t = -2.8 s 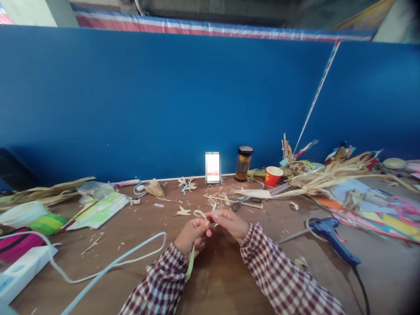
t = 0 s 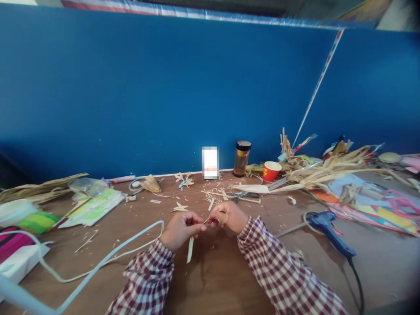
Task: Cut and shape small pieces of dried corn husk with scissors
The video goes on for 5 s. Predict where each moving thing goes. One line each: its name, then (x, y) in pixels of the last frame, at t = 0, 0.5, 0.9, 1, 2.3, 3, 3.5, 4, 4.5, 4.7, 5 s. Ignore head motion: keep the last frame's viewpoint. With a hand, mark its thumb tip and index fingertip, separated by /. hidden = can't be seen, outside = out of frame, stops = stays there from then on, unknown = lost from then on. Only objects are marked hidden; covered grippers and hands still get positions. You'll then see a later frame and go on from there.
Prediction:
narrow corn husk strip: (202, 224) (204, 222) (205, 219) (206, 213) (206, 210) (203, 206) (210, 212) (208, 210) stops
left hand: (208, 227)/(203, 225) (206, 223)/(203, 224) (205, 218)/(202, 226) (205, 216)/(202, 221) (204, 210)/(206, 214) (200, 212)/(202, 209) (209, 215)/(212, 215) (202, 210)/(204, 214) (204, 212)/(205, 209) (205, 216)/(207, 210) (202, 215)/(204, 211)
right hand: (210, 213)/(210, 221) (214, 213)/(212, 216) (217, 205)/(214, 208) (216, 204)/(214, 207) (212, 201)/(212, 204) (206, 210)/(211, 234) (210, 204)/(213, 221) (212, 208)/(212, 211) (206, 211)/(206, 214) (206, 212)/(204, 214) (205, 212)/(203, 216)

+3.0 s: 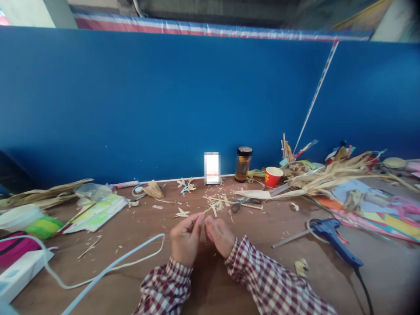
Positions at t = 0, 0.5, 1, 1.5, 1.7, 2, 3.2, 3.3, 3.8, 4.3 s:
narrow corn husk strip: (205, 213) (212, 218) (210, 216) (208, 216) (209, 217) stops
left hand: (202, 219)/(204, 215) (211, 221)/(214, 222) (204, 217)/(206, 220) (206, 218)/(207, 215) (207, 222)/(209, 216) (204, 222)/(206, 217) (207, 219)/(207, 222) (208, 219)/(209, 220) (207, 219)/(207, 217) (207, 222)/(208, 221)
right hand: (208, 216)/(213, 241) (212, 211)/(215, 227) (214, 214)/(214, 217) (208, 217)/(208, 221) (208, 218)/(206, 221) (207, 218)/(205, 223) (207, 219)/(208, 224) stops

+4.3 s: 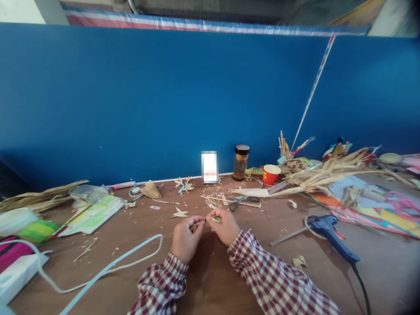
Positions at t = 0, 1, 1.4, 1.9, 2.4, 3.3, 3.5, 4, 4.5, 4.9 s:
narrow corn husk strip: (206, 219) (203, 219) (189, 207) (202, 212) (197, 218) (200, 220) (200, 217) (200, 221) (199, 215) (197, 212)
left hand: (204, 221)/(205, 220) (204, 220)/(204, 220) (197, 213)/(194, 217) (204, 217)/(204, 221) (207, 220)/(206, 223) (208, 224)/(205, 229) (208, 222)/(204, 226) (207, 227)/(202, 233) (206, 221)/(204, 222) (203, 216)/(202, 221)
right hand: (207, 217)/(207, 222) (206, 218)/(206, 220) (242, 198)/(229, 195) (206, 215)/(203, 216) (207, 218)/(205, 221) (209, 222)/(207, 225) (210, 219)/(207, 222) (207, 226)/(207, 229) (205, 221)/(208, 223) (205, 216)/(205, 217)

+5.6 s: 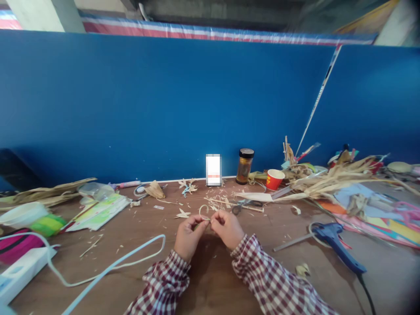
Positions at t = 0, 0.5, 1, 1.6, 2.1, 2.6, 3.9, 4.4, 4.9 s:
left hand: (208, 222)/(208, 221) (208, 220)/(208, 220) (208, 218)/(206, 220) (203, 216)/(201, 216) (206, 219)/(207, 219) (206, 217)/(206, 221) (202, 215)/(208, 217) (207, 222)/(210, 221) (206, 221)/(208, 222)
right hand: (211, 220)/(211, 224) (209, 218)/(208, 220) (209, 216)/(208, 217) (239, 195)/(239, 201) (211, 221)/(205, 220) (211, 221)/(210, 224) (214, 221)/(212, 218) (212, 222)/(212, 223) (212, 220)/(213, 223)

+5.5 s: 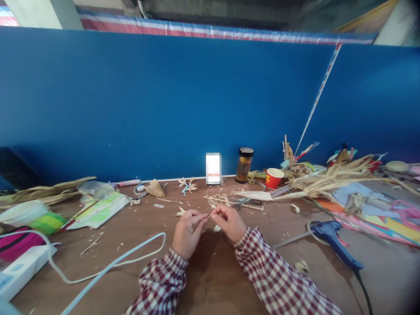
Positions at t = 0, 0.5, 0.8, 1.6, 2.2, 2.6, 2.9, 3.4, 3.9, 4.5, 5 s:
narrow corn husk strip: (209, 217) (203, 225) (200, 222) (189, 217) (193, 220) (195, 221) (195, 218) (198, 220) (197, 214) (202, 210) (197, 205)
black-handled scissors: (240, 203) (240, 203) (240, 203) (240, 203) (240, 203) (240, 203) (245, 193) (249, 201) (246, 220) (233, 255) (222, 246)
left hand: (207, 219)/(210, 217) (201, 213)/(200, 215) (199, 212)/(199, 214) (182, 209)/(183, 208) (189, 211)/(190, 209) (192, 212)/(192, 210) (192, 212)/(191, 211) (197, 214)/(194, 208) (199, 217)/(197, 210) (197, 216)/(194, 211) (195, 215)/(196, 213)
right hand: (212, 215)/(212, 219) (206, 221)/(207, 221) (200, 229)/(200, 234) (225, 219)/(225, 222) (250, 197)/(248, 194) (246, 198)/(247, 193) (247, 197)/(246, 195) (248, 208)/(244, 205) (250, 227)/(243, 206) (241, 260)/(230, 245) (221, 252)/(214, 243)

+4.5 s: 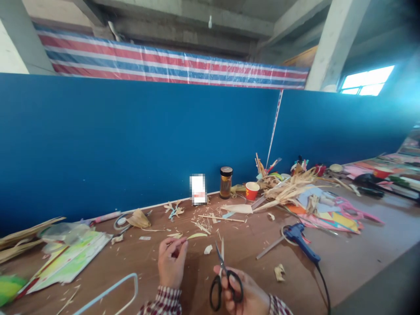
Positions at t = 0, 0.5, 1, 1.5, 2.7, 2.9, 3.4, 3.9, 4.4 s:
narrow corn husk strip: (192, 236) (186, 231) (185, 230) (188, 230) (186, 234) (184, 235) (188, 232) stops
black-handled scissors: (224, 276) (213, 269) (200, 259) stops
left hand: (188, 243)/(184, 238) (185, 242)/(186, 240) (188, 241)/(187, 239) (192, 242)/(191, 244) (191, 241)/(190, 245) (192, 242)/(190, 246) (191, 242)/(186, 239) stops
right hand: (231, 279)/(220, 267) (213, 275)/(206, 267) (198, 268)/(195, 259) (198, 271)/(193, 262) stops

